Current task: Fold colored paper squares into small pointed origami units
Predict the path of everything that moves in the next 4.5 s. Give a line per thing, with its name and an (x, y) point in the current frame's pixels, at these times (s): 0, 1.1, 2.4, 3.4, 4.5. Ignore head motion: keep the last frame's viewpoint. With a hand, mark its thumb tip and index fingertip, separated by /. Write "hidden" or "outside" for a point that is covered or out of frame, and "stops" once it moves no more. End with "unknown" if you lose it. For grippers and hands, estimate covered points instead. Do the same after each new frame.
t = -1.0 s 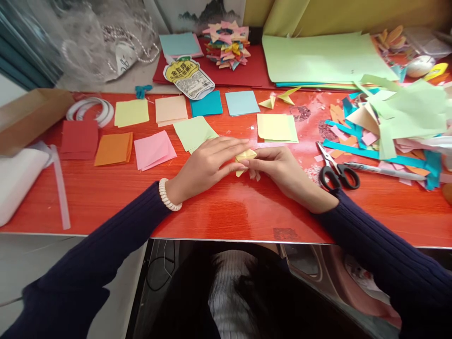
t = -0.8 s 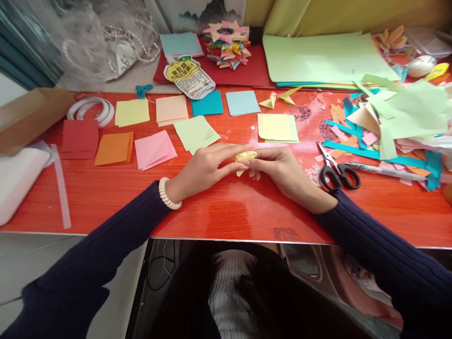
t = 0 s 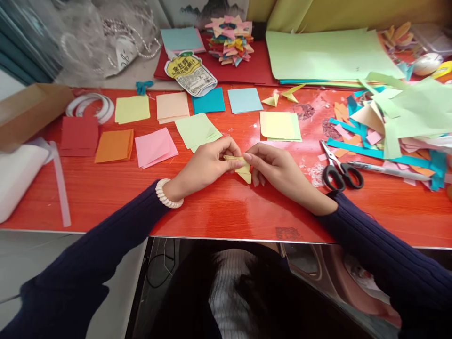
small folded yellow origami unit: (242, 168) (245, 157) (245, 155) (238, 163) (246, 144)
left hand: (247, 161)/(240, 160) (244, 147)/(243, 150) (245, 150)/(248, 149) (246, 149)/(236, 161) (252, 154)/(253, 158)
right hand: (246, 156)/(247, 167) (246, 161)/(243, 166) (248, 152)/(238, 161) (239, 165)/(237, 175) (248, 148)/(253, 148)

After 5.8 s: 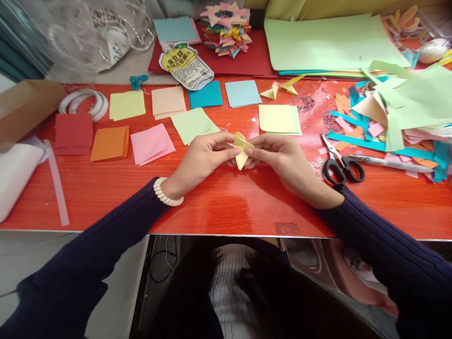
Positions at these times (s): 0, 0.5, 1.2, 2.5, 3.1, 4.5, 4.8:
left hand: (245, 150)/(247, 148) (241, 151)/(252, 145) (243, 152)/(250, 148) (249, 148)/(237, 158) (251, 155)/(241, 162) (252, 159)/(235, 167) (250, 159)/(236, 166)
right hand: (246, 149)/(244, 152) (251, 149)/(246, 145) (253, 141)/(245, 141) (233, 164)/(233, 174) (234, 169)/(235, 180) stops

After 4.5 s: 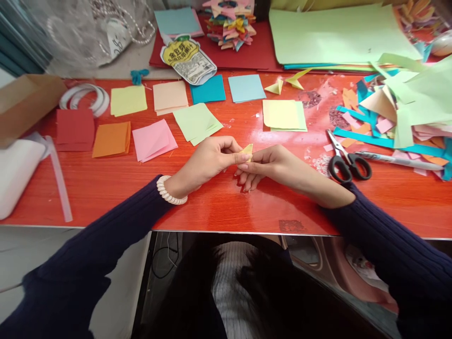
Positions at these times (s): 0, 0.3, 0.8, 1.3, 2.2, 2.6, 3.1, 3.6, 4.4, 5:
small folded yellow origami unit: (247, 153) (247, 152) (247, 151) (247, 154) (236, 161) (243, 144) (240, 142) (237, 160) (254, 130) (260, 137)
left hand: (257, 155)/(239, 163) (255, 155)/(240, 163) (248, 154)/(236, 160) (254, 157)/(237, 163) (249, 144)/(235, 152) (256, 149)/(243, 155) (252, 146)/(236, 156) (252, 146)/(233, 155) (245, 146)/(249, 127) (245, 146)/(253, 140)
right hand: (238, 166)/(238, 178) (237, 166)/(240, 177) (237, 165)/(240, 175) (239, 169)/(242, 180) (243, 165)/(239, 163) (245, 151)/(251, 158) (246, 154)/(246, 164) (243, 162)/(244, 171) (257, 138)/(257, 151) (256, 141)/(251, 135)

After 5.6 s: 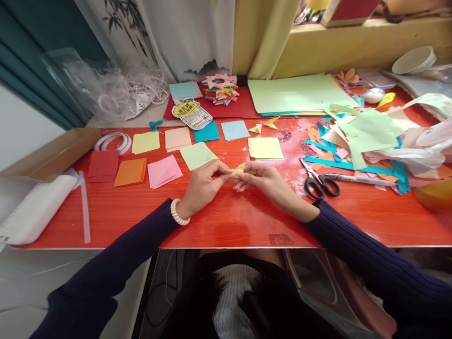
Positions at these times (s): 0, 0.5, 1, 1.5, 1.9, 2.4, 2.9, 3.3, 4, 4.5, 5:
small folded yellow origami unit: (239, 170) (301, 116) (287, 125) stops
yellow paper square: (264, 147) (264, 147) (264, 147) (261, 146) (235, 155) (238, 175) (236, 165) (229, 168) (229, 174) (229, 175) (228, 184)
left hand: (234, 174)/(231, 176) (226, 166)/(225, 161) (226, 167)/(226, 162) (225, 168)/(226, 163) (228, 161)/(228, 152) (230, 176)/(235, 155) (232, 171)/(229, 173) (230, 168)/(226, 155) (230, 166)/(231, 170) (231, 166)/(231, 172) (232, 174)/(233, 180)
right hand: (237, 175)/(238, 176) (302, 116)/(302, 124) unknown

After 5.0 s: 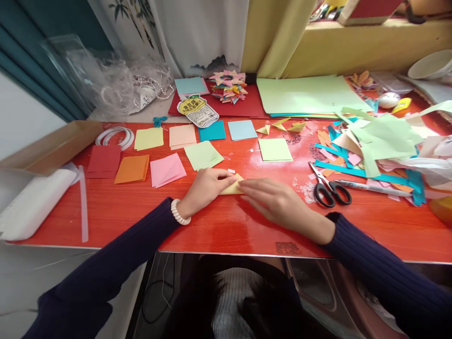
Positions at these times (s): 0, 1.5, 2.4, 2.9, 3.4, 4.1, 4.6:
yellow paper square: (234, 186) (235, 185) (254, 203) (249, 187) (245, 183) (241, 178) (243, 176)
left hand: (239, 177)/(239, 182) (215, 204)/(227, 194) (246, 212)/(245, 198) (235, 183)/(239, 189) (233, 196)/(239, 188) (239, 189)/(239, 183) (238, 192)/(242, 184)
right hand: (248, 196)/(236, 188) (257, 212)/(249, 207) (278, 183)/(274, 181) (261, 187)/(251, 183) (261, 205)/(251, 198) (250, 175)/(246, 174) (248, 171)/(244, 170)

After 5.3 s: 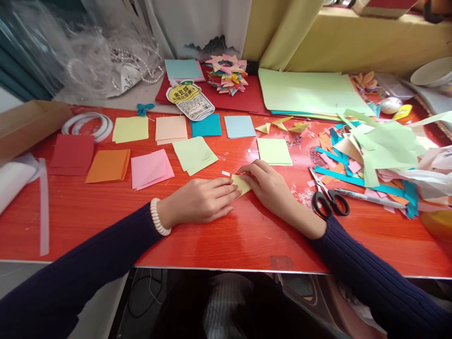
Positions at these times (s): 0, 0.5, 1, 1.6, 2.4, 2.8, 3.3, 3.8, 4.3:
yellow paper square: (242, 186) (236, 185) (238, 185) (241, 183) (241, 181) (240, 184) (245, 189) (241, 190) (236, 197)
left hand: (232, 205)/(242, 193) (232, 206)/(239, 192) (233, 210)/(239, 192) (235, 208)/(239, 190) (239, 213)/(244, 192) (235, 219)/(235, 203) (246, 203)/(249, 189) (238, 214)/(237, 202) (234, 206)/(228, 189)
right hand: (243, 175)/(239, 175) (255, 205)/(244, 191) (255, 205)/(243, 192) (261, 209)/(248, 191) (263, 201)/(252, 185) (270, 190)/(258, 184) (269, 190)/(259, 179) (269, 192)/(258, 187) (278, 185)/(267, 178)

